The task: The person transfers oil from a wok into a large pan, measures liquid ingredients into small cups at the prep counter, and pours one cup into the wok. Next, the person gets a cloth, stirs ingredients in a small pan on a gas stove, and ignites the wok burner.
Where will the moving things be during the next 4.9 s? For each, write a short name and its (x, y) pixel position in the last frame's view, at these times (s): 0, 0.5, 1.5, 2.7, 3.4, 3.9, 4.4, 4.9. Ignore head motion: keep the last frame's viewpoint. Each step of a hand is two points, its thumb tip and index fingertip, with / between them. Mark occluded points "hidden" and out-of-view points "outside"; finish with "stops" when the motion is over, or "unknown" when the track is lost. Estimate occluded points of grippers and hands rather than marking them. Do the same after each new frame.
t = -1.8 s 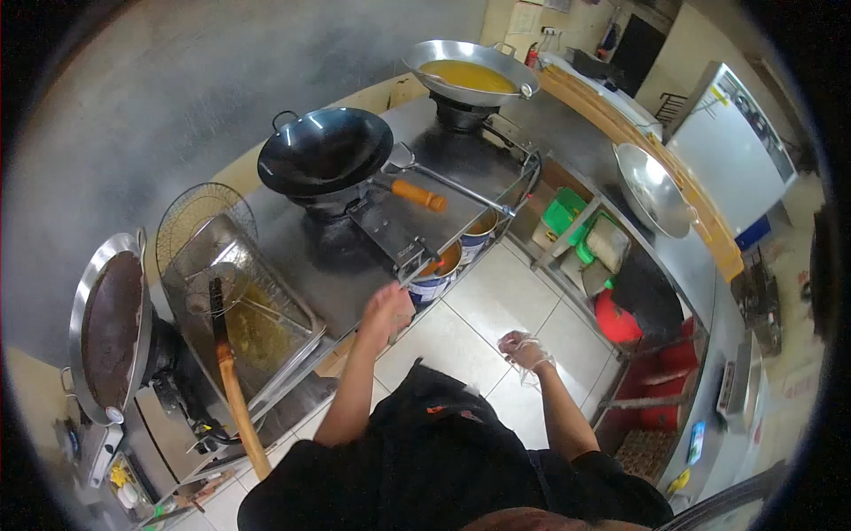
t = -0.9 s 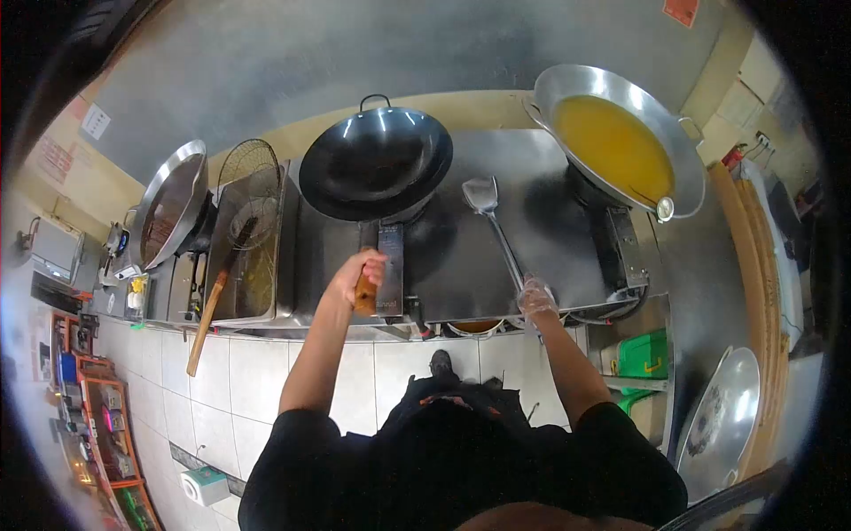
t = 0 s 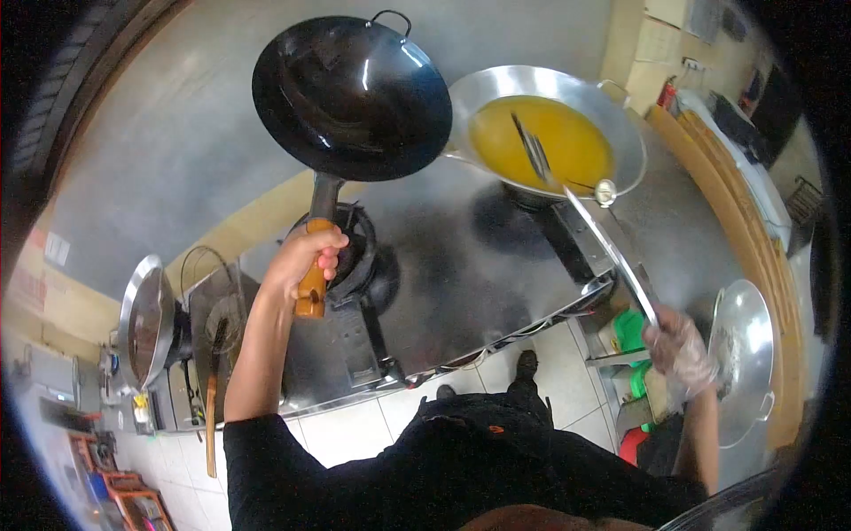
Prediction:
black wok with wooden handle: (352, 100) (511, 33) (551, 41) (556, 54) (542, 28) (543, 30) (536, 17) (541, 26)
long metal spatula: (596, 232) (639, 140) (609, 126) (656, 31) (614, 52) (629, 59) (652, 39) (676, 20)
left hand: (345, 237)/(337, 235) (516, 146)/(507, 144) (539, 164)/(530, 157) (526, 175)/(515, 165) (524, 158)/(514, 149) (533, 159)/(522, 152) (528, 155)/(518, 146) (533, 166)/(522, 157)
right hand: (647, 332)/(643, 315) (686, 176)/(675, 175) (649, 114)/(648, 128) (689, 54)/(675, 36) (660, 62)/(659, 63) (672, 70)/(667, 66) (687, 52)/(684, 52) (716, 48)/(705, 28)

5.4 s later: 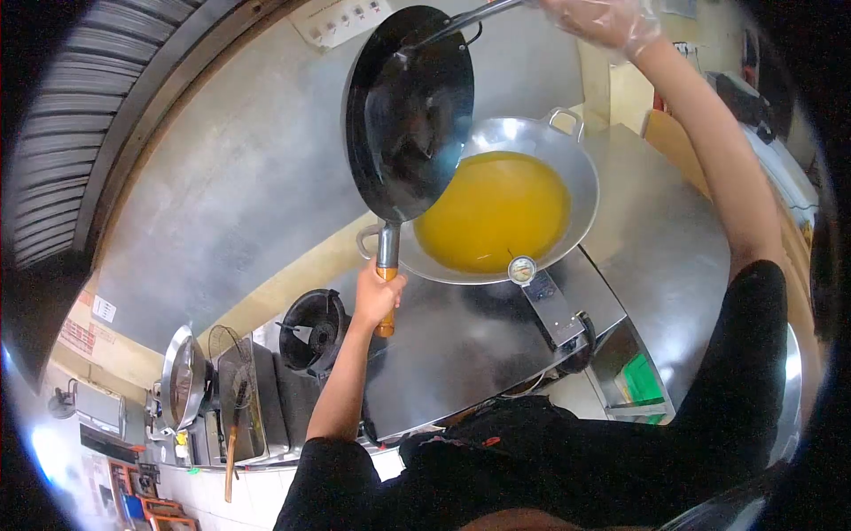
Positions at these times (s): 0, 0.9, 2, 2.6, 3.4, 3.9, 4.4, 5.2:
black wok with wooden handle: (410, 114) (411, 100) (397, 93) (431, 102) (387, 88) (406, 84) (424, 74) (291, 247)
long metal spatula: (512, 4) (518, 47) (542, 91) (558, 13) (574, 95) (566, 132) (565, 137) (507, 246)
left hand: (403, 277)/(393, 269) (403, 263)/(393, 260) (403, 264)/(393, 258) (410, 269)/(401, 263) (401, 251)/(390, 247) (404, 253)/(392, 248) (409, 253)/(397, 247) (300, 342)/(295, 346)
right hand: (547, 15)/(549, 14) (532, 54)/(528, 50) (564, 75)/(548, 65) (582, 31)/(553, 12) (576, 100)/(561, 87) (582, 133)/(571, 124) (578, 139)/(573, 131) (536, 328)/(536, 313)

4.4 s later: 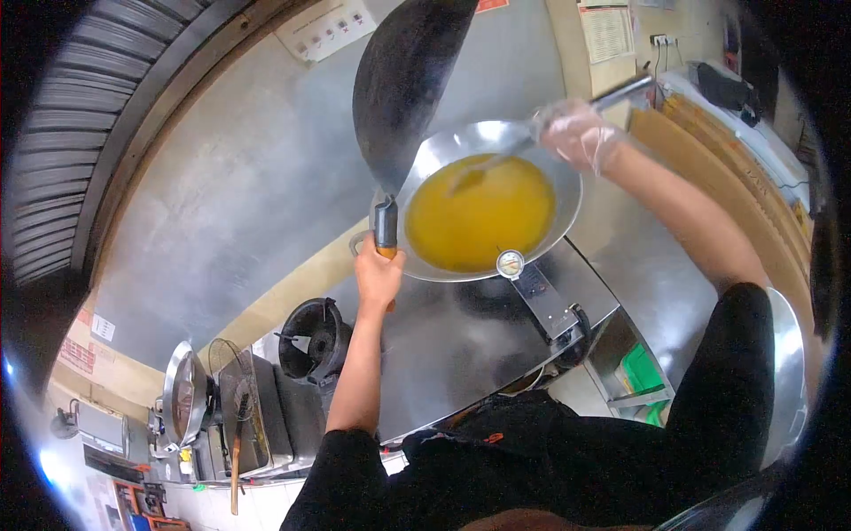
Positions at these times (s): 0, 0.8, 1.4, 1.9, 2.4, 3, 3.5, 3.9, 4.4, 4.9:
black wok with wooden handle: (407, 82) (286, 256) (292, 336) (291, 330) (291, 330) (291, 330) (291, 330) hidden hidden hidden
long metal spatula: (543, 133) (491, 238) (323, 370) (359, 381) (241, 464) (216, 450) hidden hidden hidden hidden
left hand: (399, 253)/(387, 247) (298, 344)/(294, 348) (294, 412)/(298, 412) outside outside outside outside outside (199, 529)/(202, 530) (155, 471)/(155, 470)
right hand: (555, 133)/(550, 127) (525, 315)/(524, 301) (340, 403)/(346, 394) (379, 395)/(378, 401) (251, 479)/(256, 472) (218, 457)/(220, 450) (210, 529)/(213, 526) (183, 524)/(186, 522) (170, 486)/(170, 487) (155, 458)/(155, 454)

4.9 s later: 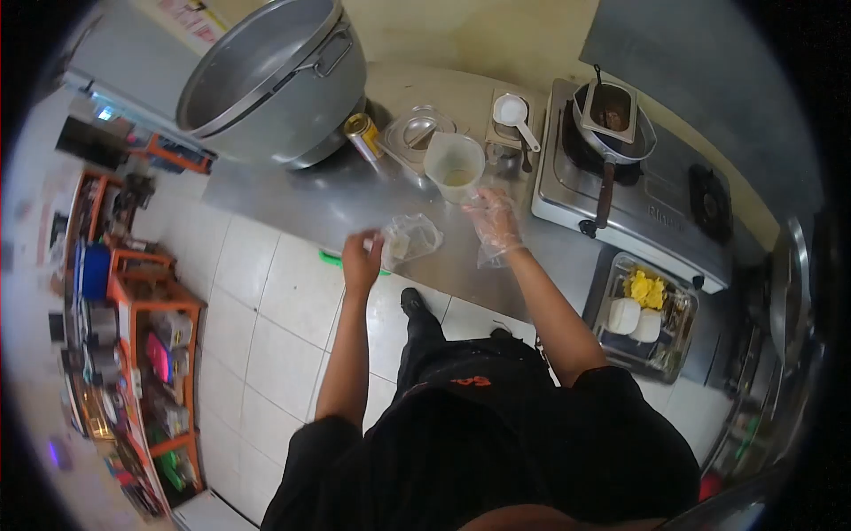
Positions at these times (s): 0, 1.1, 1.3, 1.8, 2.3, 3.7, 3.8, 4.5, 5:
translucent plastic measuring jug: (455, 166) (455, 166) (480, 220) (466, 219) stops
square steel lid: (418, 134) (411, 136) (411, 142) (375, 202) (340, 232) (367, 201) (367, 202) (371, 204) (381, 168)
square steel container: (418, 145) (418, 145) (418, 145) (418, 145) (426, 145) (484, 159) (484, 159) (486, 157) (514, 167)
left hand: (382, 241)/(377, 236) (409, 139)/(403, 137) (408, 143)/(402, 140) (375, 207)/(372, 206) (341, 232)/(344, 228) (370, 210)/(375, 204) (371, 211)/(376, 205) (373, 208)/(377, 206) (379, 175)/(380, 167)
right hand: (469, 209)/(477, 194) (529, 214)/(523, 200) (521, 234)/(511, 221) (483, 145)/(487, 141) (451, 132)/(457, 125) (537, 201)/(543, 201) (538, 203)/(543, 203) (540, 210)/(545, 211) (559, 206)/(568, 203)

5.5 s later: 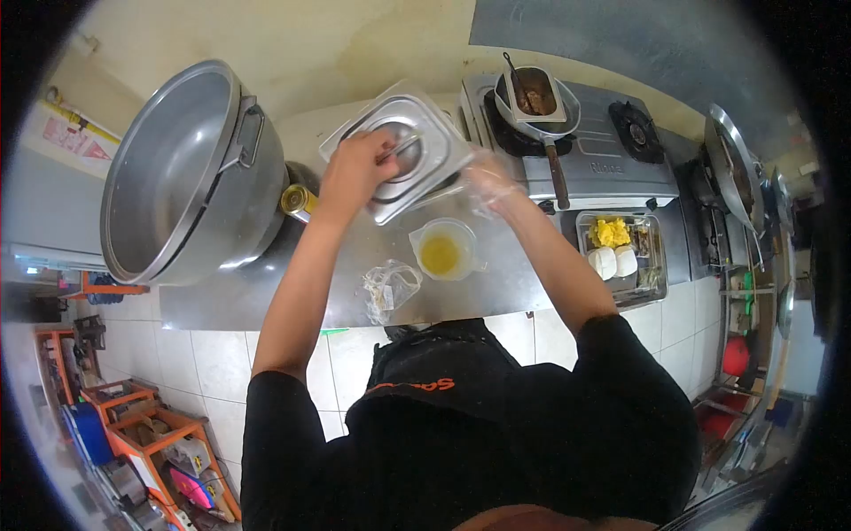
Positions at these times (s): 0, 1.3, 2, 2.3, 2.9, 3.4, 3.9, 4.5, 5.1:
translucent plastic measuring jug: (444, 250) (444, 250) (444, 250) (444, 250) (452, 259) (665, 154) (671, 191) (727, 215) (720, 234)
square steel lid: (398, 151) (371, 197) stops
square steel container: (410, 157) (387, 212) stops
clear double-ended measuring cup: hidden (446, 171) (445, 242) (408, 259) (378, 281) (411, 306) (438, 339) (452, 370) (442, 384)
left hand: (394, 165)/(391, 148) (408, 388)/(413, 359) (434, 252)/(436, 210) (406, 262)/(402, 217) (378, 287)/(369, 223) (422, 320)/(409, 259) (454, 356)/(451, 302) (461, 391)/(458, 327) (450, 406)/(448, 338)
right hand: (461, 167)/(452, 156) (446, 185)/(448, 174) (452, 249)/(429, 219) (460, 245)/(457, 215) (483, 263)/(487, 261) (789, 167)/(759, 106) unknown

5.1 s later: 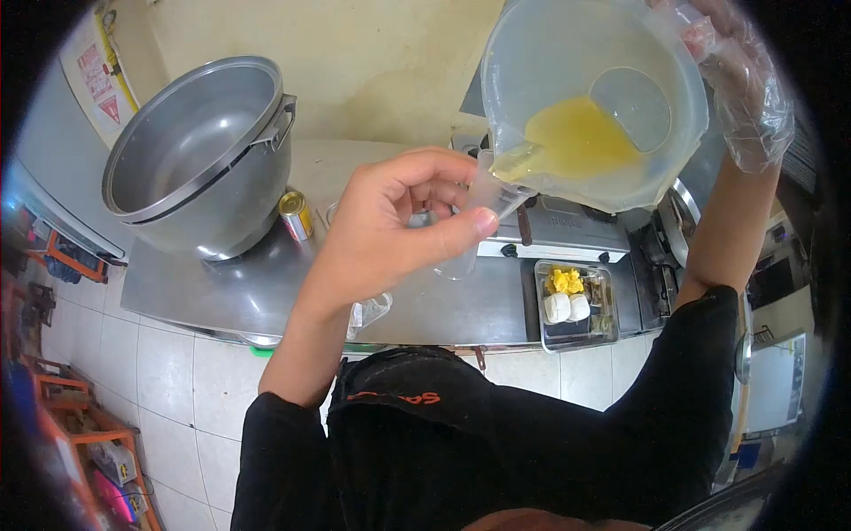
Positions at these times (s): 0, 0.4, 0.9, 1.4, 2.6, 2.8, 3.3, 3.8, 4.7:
translucent plastic measuring jug: (594, 104) (592, 100) (588, 96) (580, 90) (432, 261) (430, 259) (437, 262) stops
clear double-ended measuring cup: (480, 215) (475, 213) (472, 211) (463, 211) (439, 208) (464, 182) (512, 100) (490, 125) (421, 252)
left hand: (488, 223)/(484, 186) (484, 223)/(479, 181) (481, 219)/(477, 176) (469, 217)/(467, 174) (440, 216)/(435, 191) (465, 191)/(462, 166) (520, 103)/(513, 72) (495, 133)/(487, 101) (423, 257)/(422, 239)
right hand: (696, 54)/outside (671, 37)/outside (666, 34)/outside (673, 55)/(640, 18) (456, 276)/(457, 277) (455, 276)/(456, 276) (471, 274)/(472, 267) (486, 269)/(484, 264) (493, 276)/(493, 271)

